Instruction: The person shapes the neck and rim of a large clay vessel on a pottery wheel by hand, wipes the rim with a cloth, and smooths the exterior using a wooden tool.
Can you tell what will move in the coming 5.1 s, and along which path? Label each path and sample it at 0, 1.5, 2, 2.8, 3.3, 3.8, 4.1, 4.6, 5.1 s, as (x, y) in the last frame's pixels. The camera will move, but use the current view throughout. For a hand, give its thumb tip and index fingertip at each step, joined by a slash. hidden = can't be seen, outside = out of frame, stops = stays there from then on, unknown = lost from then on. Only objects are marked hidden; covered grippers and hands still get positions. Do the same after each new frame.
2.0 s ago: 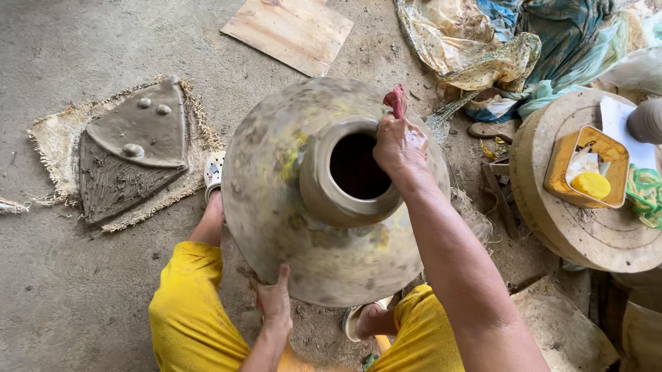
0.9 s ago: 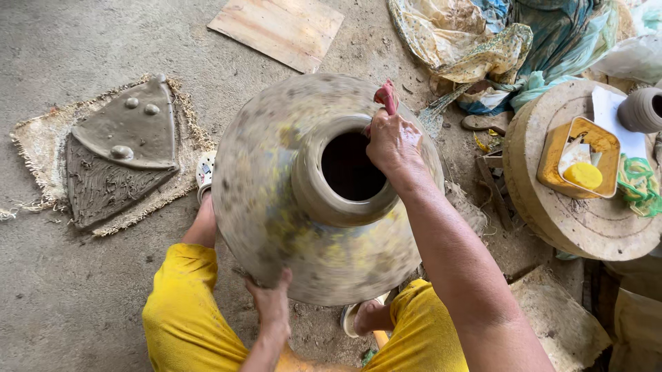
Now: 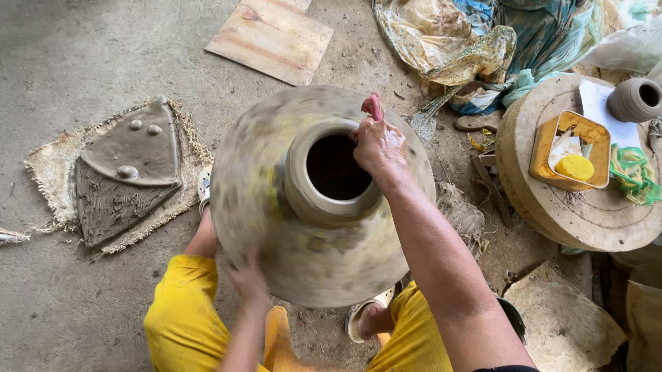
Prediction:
left hand: (251, 252)/(236, 246) (277, 268)/(243, 276) (259, 259)/(227, 264) (342, 306)/(325, 296) (339, 311)/(331, 305) (329, 318)/(326, 318) (226, 198)/(193, 189) (207, 208)/(176, 211) (215, 215)/(181, 223)

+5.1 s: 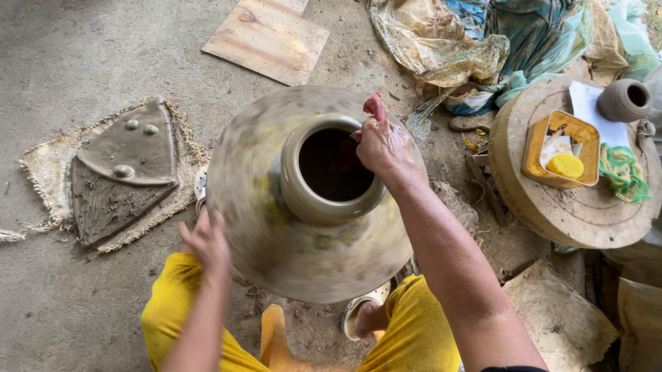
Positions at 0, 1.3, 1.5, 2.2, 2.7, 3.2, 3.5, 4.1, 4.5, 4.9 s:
left hand: (217, 211)/(182, 219) (319, 280)/(319, 277) (218, 181)/(207, 163) (189, 181)/(184, 188) (202, 193)/(187, 192) (217, 207)/(178, 205) (257, 264)/(236, 267) (247, 242)/(212, 254) (275, 261)/(239, 269) (200, 194)/(186, 195)

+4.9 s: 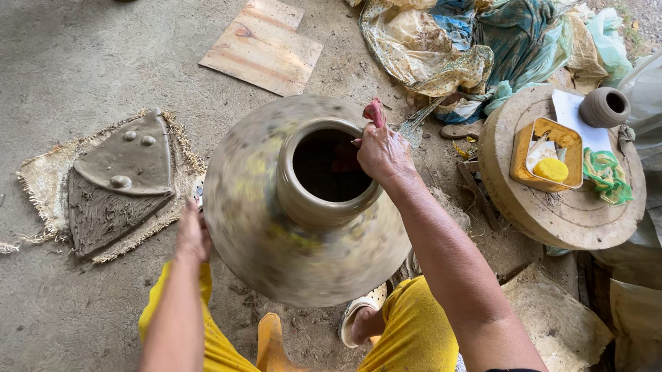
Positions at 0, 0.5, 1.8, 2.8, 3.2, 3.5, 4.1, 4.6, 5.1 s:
left hand: (201, 204)/(187, 206) (350, 334)/(348, 321) (351, 346)/(349, 331) (355, 340)/(352, 323) (269, 238)/(272, 209) (253, 252)/(235, 247) (342, 352)/(345, 340) (236, 243)/(206, 258) (354, 346)/(349, 330)

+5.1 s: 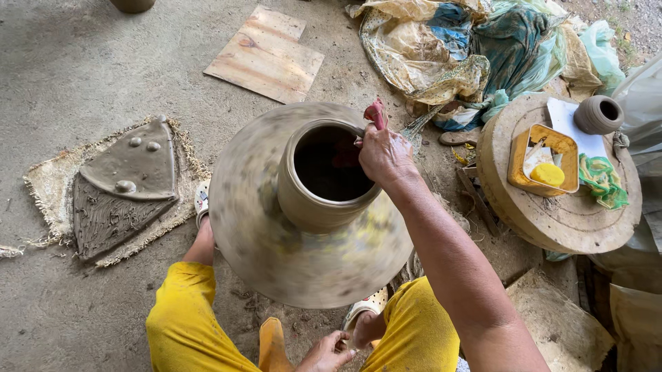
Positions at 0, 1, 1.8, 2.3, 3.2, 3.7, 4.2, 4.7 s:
left hand: (352, 353)/(348, 337) (350, 358)/(345, 340) (262, 270)/(256, 271) (344, 326)/(340, 320) (350, 337)/(346, 329) stops
right hand: (365, 143)/(373, 140) (368, 143)/(375, 138) (366, 139)/(376, 137) (349, 153)/(368, 132) (373, 140)/(369, 112) (375, 140)/(374, 130) (376, 141)/(377, 137) (375, 153)/(375, 139)

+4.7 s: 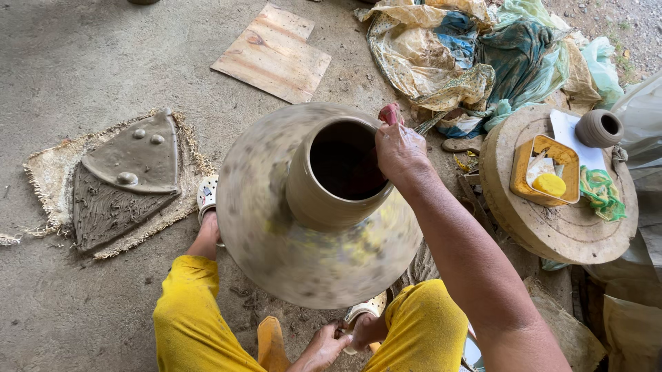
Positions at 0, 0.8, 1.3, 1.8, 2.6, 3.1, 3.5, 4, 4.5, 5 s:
round pottery wheel: (321, 207) (321, 207) (321, 207) (321, 207) (321, 207) (321, 207) (314, 190) (314, 196) stops
large clay vessel: (339, 173) (344, 173) (324, 158) stops
red cloth: (389, 115) (395, 115) (429, 127) (621, 299) (448, 291) stops
flat wooden smoothing tool: hidden hidden hidden (569, 346) (467, 327) (490, 352) outside (535, 349) (468, 196) (381, 178)
left hand: (352, 338)/(349, 329) (352, 336)/(350, 325) (338, 336)/(334, 323) (331, 336)/(327, 325) (320, 339)/(315, 326) (325, 339)/(324, 325) (276, 274)/(245, 264) (317, 307)/(289, 301) (328, 289)/(329, 258) (294, 319)/(294, 295)
right hand: (388, 157)/(389, 143) (386, 162)/(390, 142) (483, 128)/(518, 99) (595, 326)/(593, 306) (468, 337)/(481, 330) (481, 369)/(480, 360) (504, 371)/(509, 370) (544, 369)/(557, 359) (471, 196)/(484, 181) (381, 185)/(382, 174)

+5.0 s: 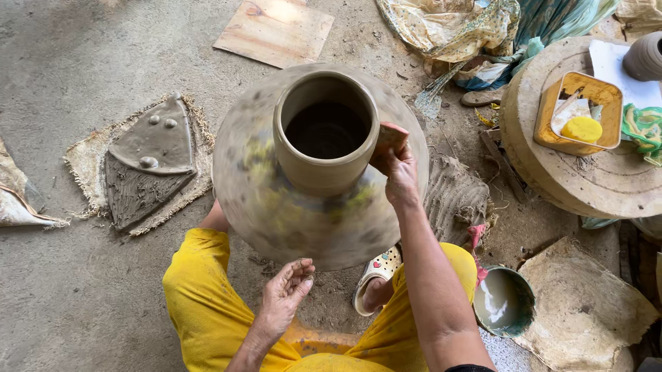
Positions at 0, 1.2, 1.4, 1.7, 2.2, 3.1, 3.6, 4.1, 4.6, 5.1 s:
left hand: (312, 284)/(311, 263) (234, 214)/(238, 216) (343, 278)/(343, 276) (368, 127)/(348, 105) (387, 87)/(369, 115) (386, 93)/(374, 132) (392, 96)/(375, 136) (401, 100)/(390, 146) stops

